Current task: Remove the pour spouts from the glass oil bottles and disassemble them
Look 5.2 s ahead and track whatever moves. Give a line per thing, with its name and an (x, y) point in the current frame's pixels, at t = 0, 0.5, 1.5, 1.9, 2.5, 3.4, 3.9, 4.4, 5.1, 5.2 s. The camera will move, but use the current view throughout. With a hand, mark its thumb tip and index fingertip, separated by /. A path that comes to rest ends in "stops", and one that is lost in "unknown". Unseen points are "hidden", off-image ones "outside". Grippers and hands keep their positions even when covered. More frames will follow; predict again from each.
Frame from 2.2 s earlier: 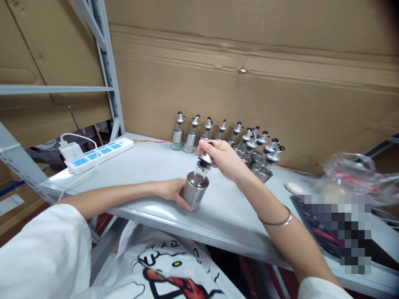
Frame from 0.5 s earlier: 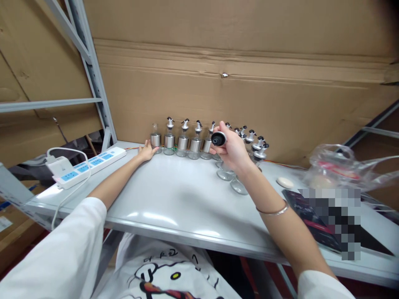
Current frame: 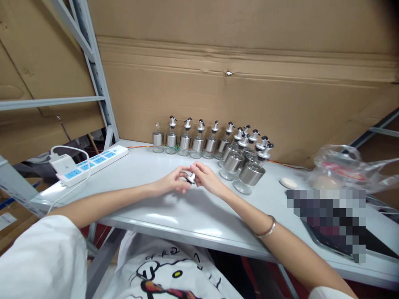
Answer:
silver pour spout: (191, 177) (186, 182) (187, 193) (186, 195) (187, 201) (186, 188) (185, 183) (187, 185) (188, 187) (190, 188)
black spout lever: hidden (186, 176) (184, 186) (182, 188) (182, 192) (197, 171) (202, 175) (196, 170) stops
left hand: (191, 182)/(191, 168) (196, 195)/(189, 189) (190, 207)/(182, 206) (186, 213)/(180, 209) (184, 219)/(182, 214) (193, 203)/(184, 202) (194, 194)/(185, 195) (195, 192)/(189, 195) (196, 199)/(192, 196) (196, 200)/(195, 196)
right hand: (189, 164)/(193, 172) (191, 184)/(182, 174) (187, 193)/(186, 187) (188, 196)/(186, 190) (189, 201)/(185, 196) (200, 166)/(200, 170) (205, 175)/(198, 173) (198, 173)/(190, 166) (191, 178)/(201, 189) (190, 178)/(201, 189)

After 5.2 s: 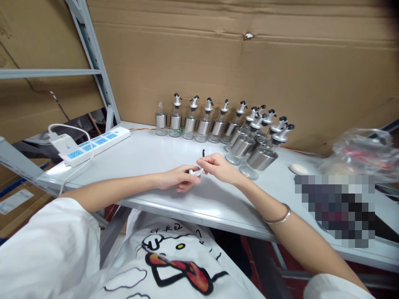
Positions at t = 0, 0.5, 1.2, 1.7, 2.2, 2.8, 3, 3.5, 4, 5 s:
silver pour spout: (195, 171) (195, 167) (197, 168) (195, 161) (190, 163) (191, 159) (192, 160) (193, 161) (194, 156) (196, 151)
black round spout stopper: hidden hidden hidden (190, 160) (187, 162) (187, 158) (187, 160) (188, 161) (189, 156) (187, 148)
left hand: (202, 183)/(200, 179) (202, 177)/(194, 175) (203, 176)/(194, 174) (192, 161)/(190, 157) (187, 164)/(182, 164) (191, 156)/(182, 161) (192, 154)/(183, 165) (193, 154)/(185, 166) (192, 161)/(189, 156) (183, 148)/(187, 146)
right hand: (195, 160)/(207, 172) (203, 161)/(203, 161) (203, 161)/(208, 163) (195, 159)/(202, 168) (189, 166)/(191, 172) (197, 163)/(192, 161) (201, 161)/(191, 162) (203, 162)/(192, 161) (205, 157)/(195, 158) (200, 155)/(201, 156)

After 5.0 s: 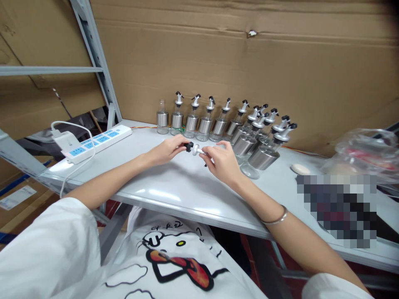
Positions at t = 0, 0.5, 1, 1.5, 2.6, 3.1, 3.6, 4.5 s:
glass oil bottle with steel sleeve: (177, 120) (177, 120) (177, 120) (177, 120) (177, 120) (177, 123) (181, 117) (195, 170)
silver pour spout: (197, 149) (199, 149) (195, 152) hidden (161, 156) stops
silver pour spout: (180, 99) (180, 99) (180, 99) (180, 99) (180, 99) (182, 93) (184, 86) (207, 136)
black round spout stopper: (189, 146) (171, 144) stops
left hand: (184, 146)/(189, 145) (168, 144)/(175, 143) (189, 164)/(195, 145) (171, 156)/(170, 160) (168, 149)/(172, 135) (187, 106)/(188, 95) (193, 95)/(194, 94) (203, 149)/(211, 128)
right hand: (201, 154)/(202, 155) (204, 152)/(200, 149) (198, 158)/(195, 154) (197, 159)/(194, 154) (200, 157)/(195, 155) (203, 154)/(197, 149) (208, 154)/(202, 145) (202, 157)/(194, 148)

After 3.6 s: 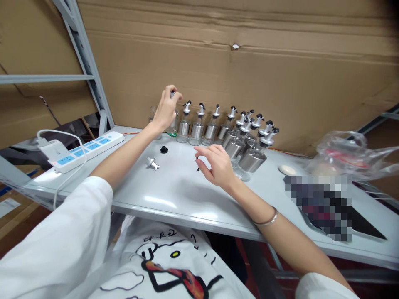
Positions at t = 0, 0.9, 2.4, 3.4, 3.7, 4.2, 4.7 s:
glass oil bottle with steel sleeve: (172, 124) (184, 176) (188, 188) (188, 185) (188, 184) (188, 177) (173, 125)
silver pour spout: (173, 95) (191, 143) (198, 150) (190, 138) (178, 143) (175, 149) (163, 103)
black spout lever: hidden (193, 136) (207, 142) (199, 129) (184, 140) (181, 157) (168, 100)
left hand: (184, 102)/(185, 101) (192, 155)/(200, 134) (202, 158)/(201, 156) (193, 143)/(199, 143) (182, 143)/(186, 140) (197, 162)/(183, 147) (174, 110)/(166, 101)
right hand: (198, 159)/(192, 150) (192, 162)/(185, 153) (194, 174)/(189, 176) (192, 176)/(190, 175) (193, 176)/(189, 172) (194, 171)/(188, 159) (206, 152)/(202, 144)

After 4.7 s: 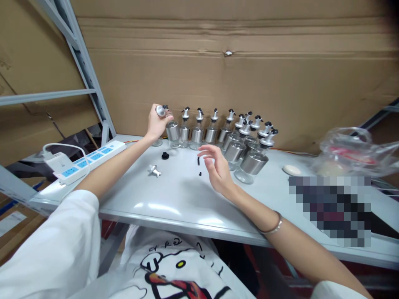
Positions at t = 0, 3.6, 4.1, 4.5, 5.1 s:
silver pour spout: (161, 111) hidden hidden (195, 185) (183, 168)
black spout lever: (166, 108) hidden hidden (201, 193) (190, 166)

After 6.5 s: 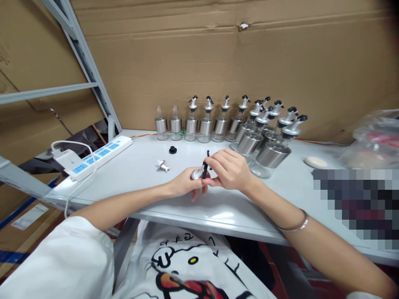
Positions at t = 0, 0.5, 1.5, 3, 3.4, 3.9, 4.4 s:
silver pour spout: (198, 174) (197, 176) (203, 181) (195, 161) (197, 164) (199, 168) (197, 163)
black spout lever: (204, 170) (204, 170) hidden (206, 153) stops
small black spout cap: hidden hidden hidden (194, 153) (203, 159) (208, 158) (212, 156)
left hand: (209, 185)/(202, 187) (211, 181)/(200, 186) (215, 192)/(200, 197) (203, 170)/(195, 160) (206, 168)/(197, 165) (209, 172)/(201, 168) (205, 164)/(199, 166)
right hand: (199, 183)/(204, 167) (203, 182)/(207, 169) (204, 173)/(208, 176) (210, 162)/(205, 159) (208, 154)/(203, 156) (204, 156)/(215, 169) (214, 158)/(213, 161)

